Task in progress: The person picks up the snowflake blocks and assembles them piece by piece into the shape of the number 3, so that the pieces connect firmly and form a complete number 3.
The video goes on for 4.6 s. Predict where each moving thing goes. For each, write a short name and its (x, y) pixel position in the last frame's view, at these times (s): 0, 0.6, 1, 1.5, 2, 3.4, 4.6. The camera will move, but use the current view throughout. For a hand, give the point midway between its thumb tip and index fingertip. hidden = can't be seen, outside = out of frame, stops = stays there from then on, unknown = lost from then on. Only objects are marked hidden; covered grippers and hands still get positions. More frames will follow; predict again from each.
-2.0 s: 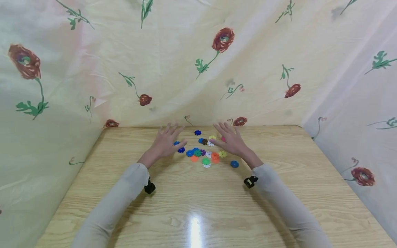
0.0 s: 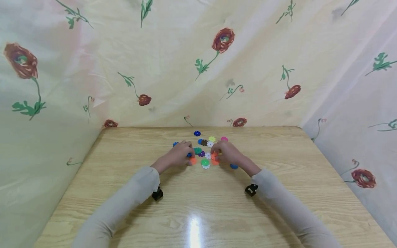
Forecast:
orange snowflake block: (194, 161) (194, 161) (194, 147) (194, 139) (196, 140) (198, 139) (190, 137)
orange snowflake block: (214, 156) (214, 156) (210, 148) (207, 139) (206, 138) (202, 137) (194, 135)
left hand: (200, 163) (200, 160) (200, 147) (200, 137) (202, 137) (203, 137) (198, 135)
right hand: (219, 157) (218, 154) (217, 147) (214, 138) (212, 138) (211, 136) (212, 146)

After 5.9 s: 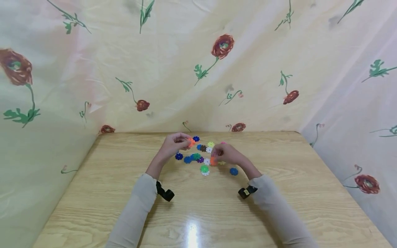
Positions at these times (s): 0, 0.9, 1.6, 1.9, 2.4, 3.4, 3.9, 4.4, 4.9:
orange snowflake block: (213, 162) (207, 141) (204, 143) (204, 142) (203, 142) stops
right hand: (220, 159) (213, 140) (212, 141) (212, 140) (210, 140) stops

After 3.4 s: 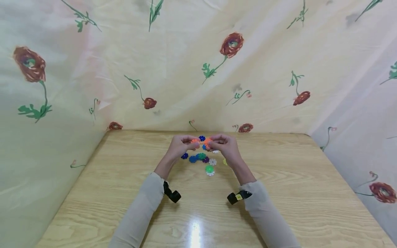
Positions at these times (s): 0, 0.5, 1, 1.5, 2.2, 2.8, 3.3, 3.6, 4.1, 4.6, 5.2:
orange snowflake block: (197, 141) (196, 141) (197, 142) (196, 142) (190, 138) (190, 140) stops
light green snowflake block: (210, 169) (210, 169) (210, 169) (210, 169) (210, 169) (210, 169) (208, 168) (209, 167) (210, 154) (208, 145) (208, 144)
right hand: (215, 141) (215, 141) (215, 138) (214, 140) (215, 144) (215, 162) (213, 168) (214, 169) (216, 153) (216, 144) (215, 144)

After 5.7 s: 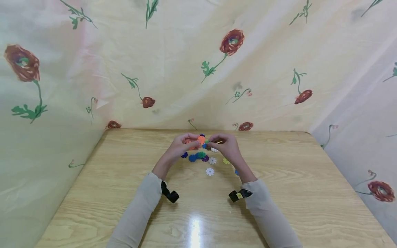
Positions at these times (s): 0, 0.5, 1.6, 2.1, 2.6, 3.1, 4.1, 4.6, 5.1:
orange snowflake block: (202, 140) (201, 139) (196, 138) (195, 138) (193, 139) stops
light green snowflake block: (208, 143) (207, 142) (202, 142) stops
white snowflake block: (210, 172) (210, 172) (210, 172) (210, 172) (210, 172) (210, 172) (209, 167) (207, 147) (207, 144)
right hand: (215, 142) (214, 142) (211, 142) (210, 143) (208, 146) (210, 163) (215, 168) (215, 145) (216, 142)

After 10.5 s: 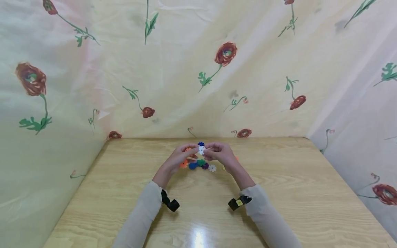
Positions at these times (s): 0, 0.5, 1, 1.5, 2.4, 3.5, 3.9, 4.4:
white snowflake block: (212, 168) (212, 168) (212, 168) (212, 168) (211, 167) (209, 162) (206, 150) (203, 149)
left hand: (205, 148) (201, 147) (201, 147) (200, 145) stops
right hand: (210, 150) (210, 153) (214, 161) (217, 165) (216, 168) (215, 162) (211, 150) (208, 150)

